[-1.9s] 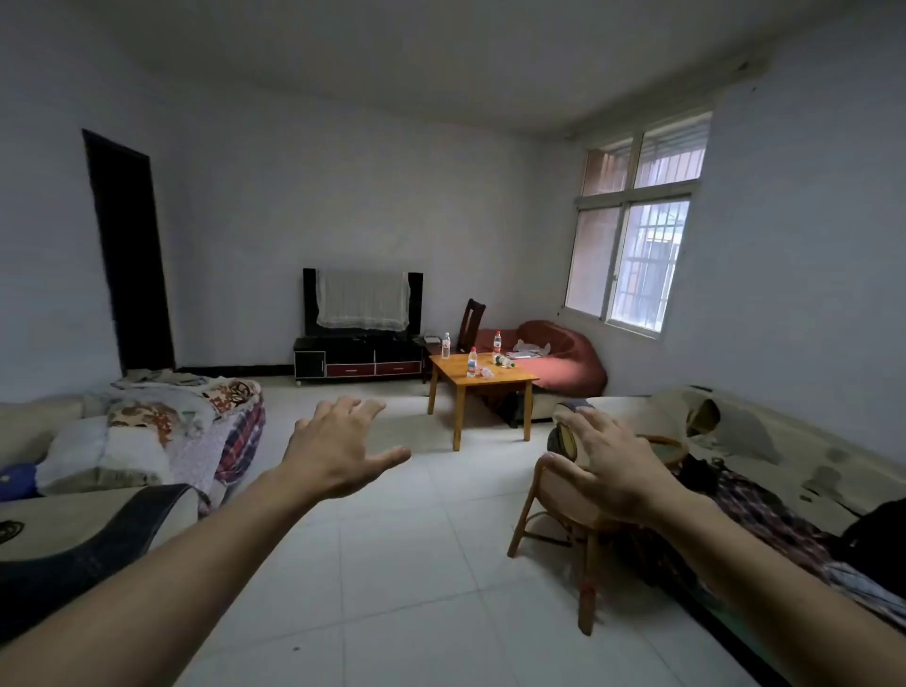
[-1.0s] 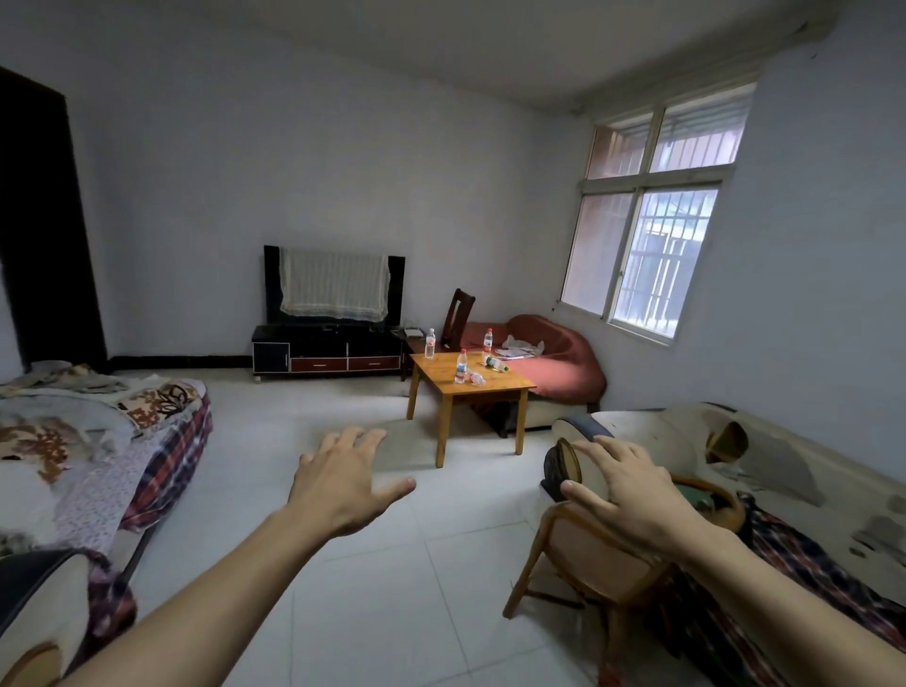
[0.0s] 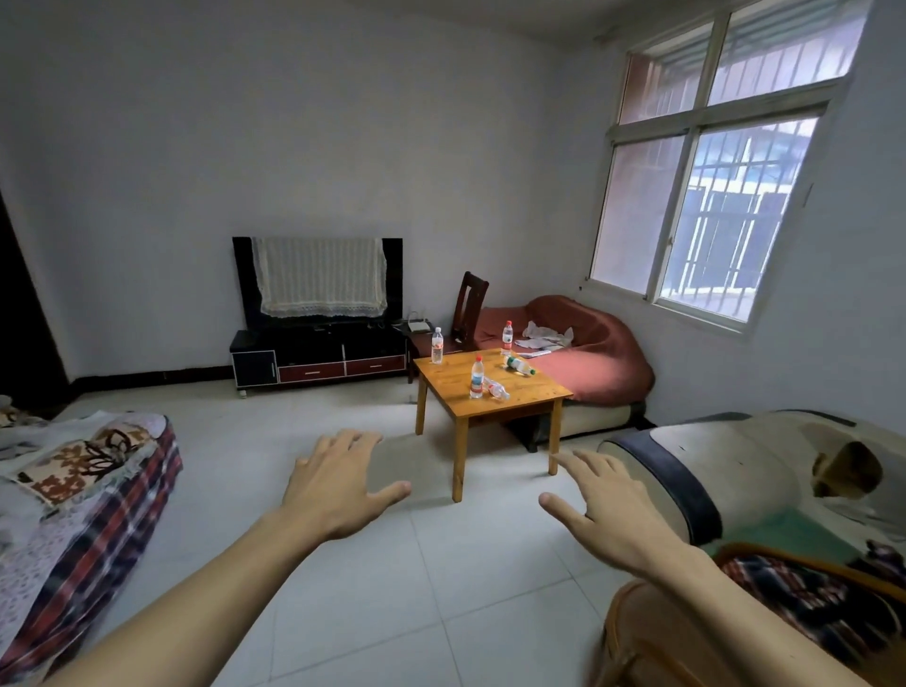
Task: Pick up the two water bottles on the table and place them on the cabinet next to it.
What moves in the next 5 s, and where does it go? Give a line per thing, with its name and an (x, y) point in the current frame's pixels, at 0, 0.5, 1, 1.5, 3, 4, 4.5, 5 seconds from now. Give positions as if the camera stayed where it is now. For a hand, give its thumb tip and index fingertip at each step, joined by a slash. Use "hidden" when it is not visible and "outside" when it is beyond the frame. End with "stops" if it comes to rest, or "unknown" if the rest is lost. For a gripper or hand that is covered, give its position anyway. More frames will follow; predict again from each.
left hand: (410, 479)/(380, 428) (431, 360)/(414, 340) (460, 343)/(446, 326) (485, 330)/(472, 318) (486, 324)/(475, 322) (488, 343)/(474, 346) (496, 358)/(483, 362) (500, 384)/(486, 389)
right hand: (545, 490)/(552, 451) (504, 364)/(518, 350) (522, 343)/(529, 335) (534, 318)/(539, 317) (510, 316)/(513, 316) (508, 341)/(505, 342) (511, 356)/(505, 355) (511, 389)/(502, 386)

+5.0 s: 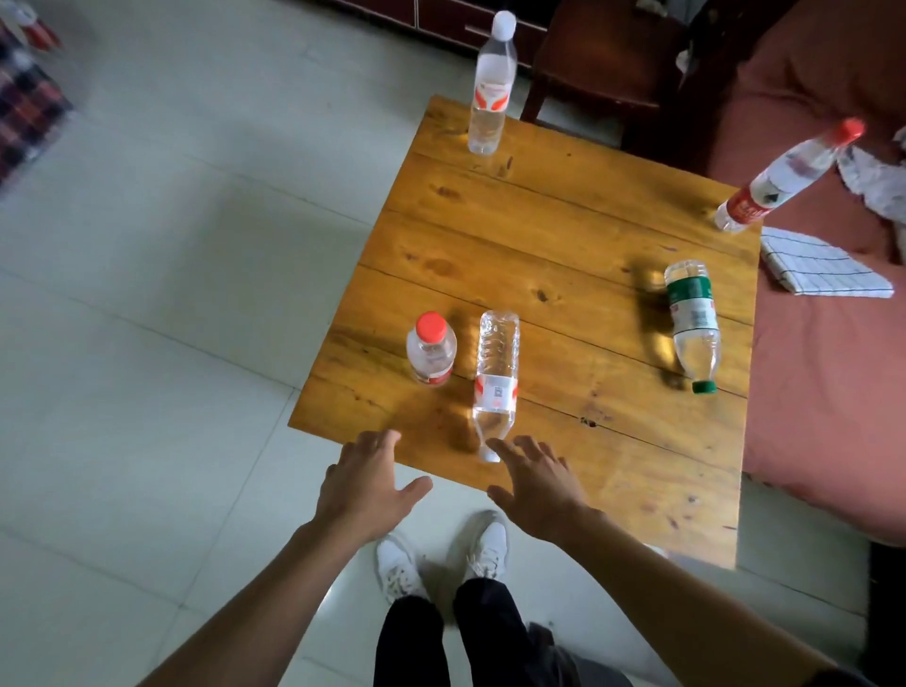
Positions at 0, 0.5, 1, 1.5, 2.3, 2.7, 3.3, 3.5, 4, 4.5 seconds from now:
red-capped water bottle: (432, 350) (432, 350) (432, 350) (432, 350) (432, 350) (431, 353) (430, 354) (429, 351) (407, 313) outside
white-capped water bottle: (495, 382) (495, 382) (524, 355) (530, 320) (528, 307) (527, 305) (514, 321) (518, 325) (530, 308) outside
left hand: (433, 472)/(398, 429) (431, 459)/(403, 421) (425, 418)/(400, 381) (417, 401)/(390, 366) (439, 380)/(400, 333) (459, 368)/(423, 326) (459, 369)/(427, 325) (457, 365)/(423, 330) (453, 335)/(402, 297) outside
right hand: (486, 485)/(488, 433) (484, 481)/(475, 427) (527, 390)/(533, 359) (544, 330)/(562, 296) (513, 336)/(559, 289) (503, 319)/(544, 284) (493, 345)/(518, 300) (498, 345)/(529, 309) (508, 334)/(541, 282) outside

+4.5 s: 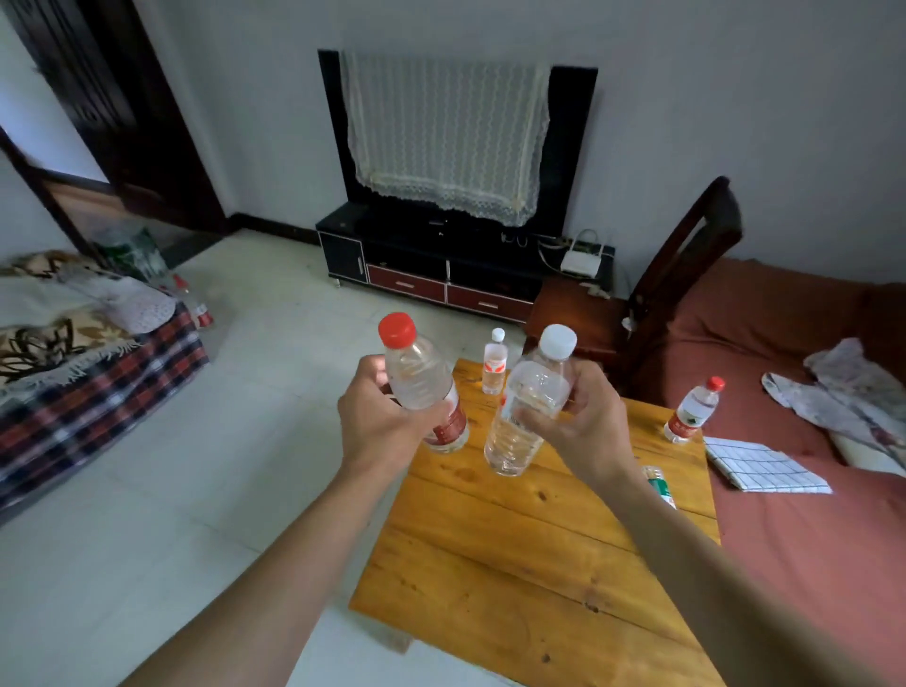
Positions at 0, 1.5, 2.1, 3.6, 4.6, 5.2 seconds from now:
red-capped water bottle: (425, 387) (26, 505) outside hidden hidden hidden
white-capped water bottle: (528, 404) (224, 391) outside hidden hidden hidden
left hand: (455, 402)/(407, 369) (101, 501)/outside unknown
right hand: (516, 413)/(548, 375) (197, 409)/(216, 327) outside unknown

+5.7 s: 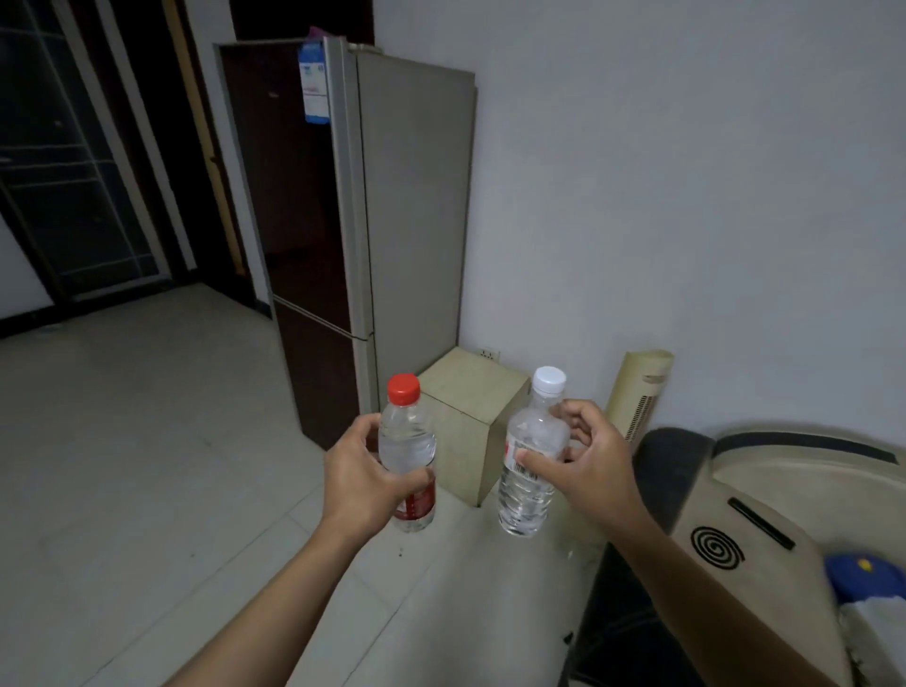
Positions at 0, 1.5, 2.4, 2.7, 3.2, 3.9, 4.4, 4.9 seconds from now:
red-capped water bottle: (408, 455) (456, 299) (472, 307) (460, 319) (459, 343) (465, 362) (466, 363) (474, 364)
white-capped water bottle: (534, 455) (508, 269) (510, 271) (503, 288) (498, 320) (500, 335) stops
left hand: (430, 475)/(400, 428) (462, 277)/(453, 261) (476, 279)/(469, 268) (471, 292)/(463, 280) (473, 316)/(464, 308) (477, 337)/(470, 330) (475, 339)/(469, 330) (478, 316)/(470, 309)
right hand: (519, 459)/(547, 414) (501, 267)/(518, 257) (503, 272)/(517, 264) (495, 290)/(510, 282) (489, 321)/(505, 316) (491, 336)/(506, 330) (488, 344)/(501, 335) (489, 325)/(506, 317)

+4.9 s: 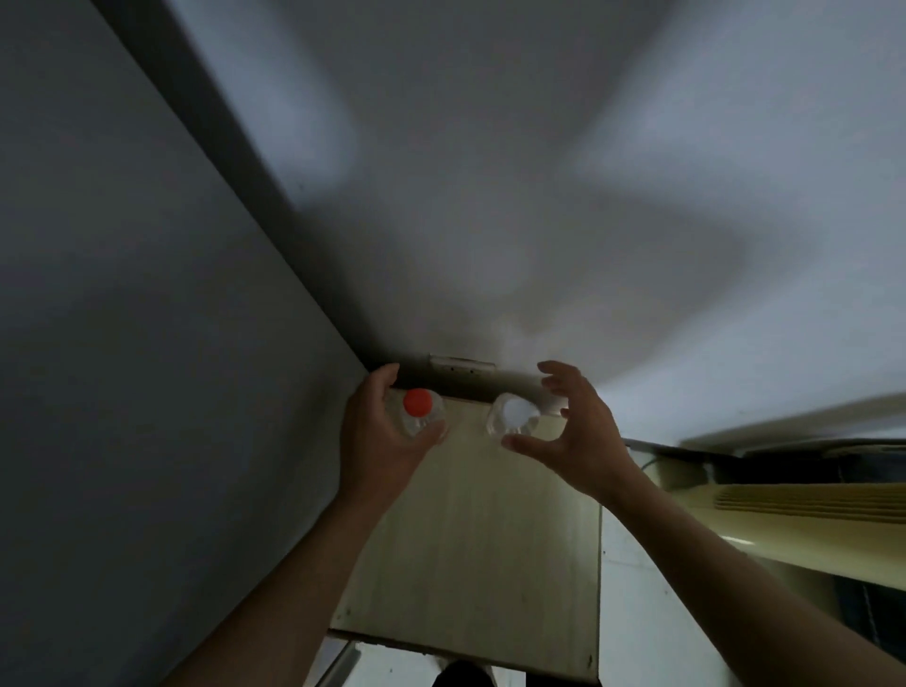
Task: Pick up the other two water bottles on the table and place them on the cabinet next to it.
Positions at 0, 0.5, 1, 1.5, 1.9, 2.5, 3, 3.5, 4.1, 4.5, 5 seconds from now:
left hand: (447, 422)/(398, 369) (478, 351)/(425, 286) unknown
right hand: (503, 445)/(536, 368) (731, 263)/(696, 205) unknown

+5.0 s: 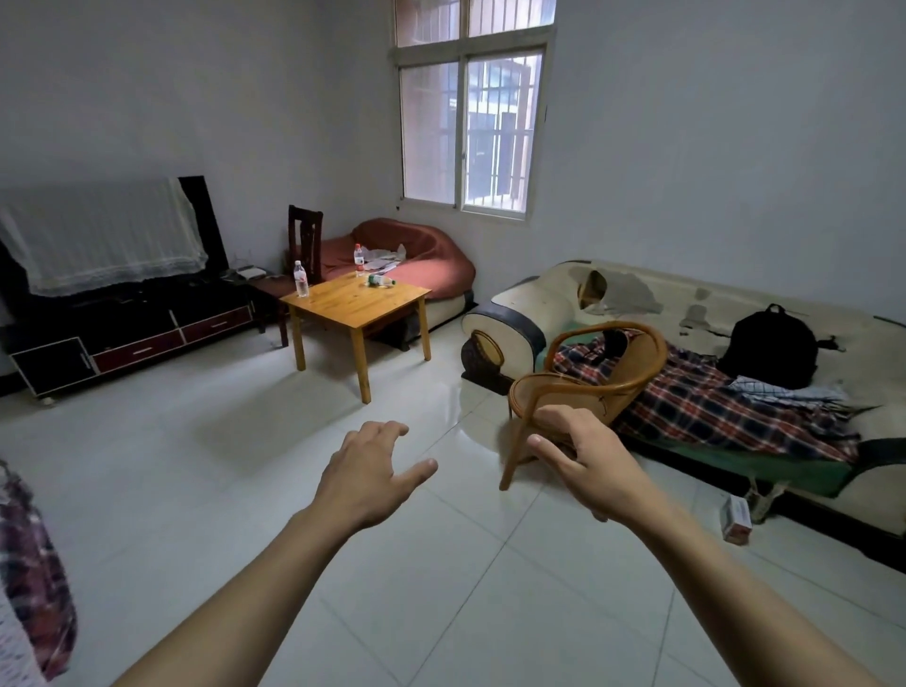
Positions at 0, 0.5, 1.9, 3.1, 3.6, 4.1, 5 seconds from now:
left hand: (432, 456)/(406, 424) (405, 352)/(389, 338) (412, 256)/(403, 253) (393, 221)/(386, 219) (376, 216)/(369, 215) (365, 224)/(358, 226) (342, 237)/(333, 240)
right hand: (528, 436)/(536, 408) (468, 339)/(477, 324) (442, 241)/(446, 240) (413, 209)/(415, 208) (394, 209)/(396, 209) (383, 217)/(382, 217) (357, 228)/(355, 229)

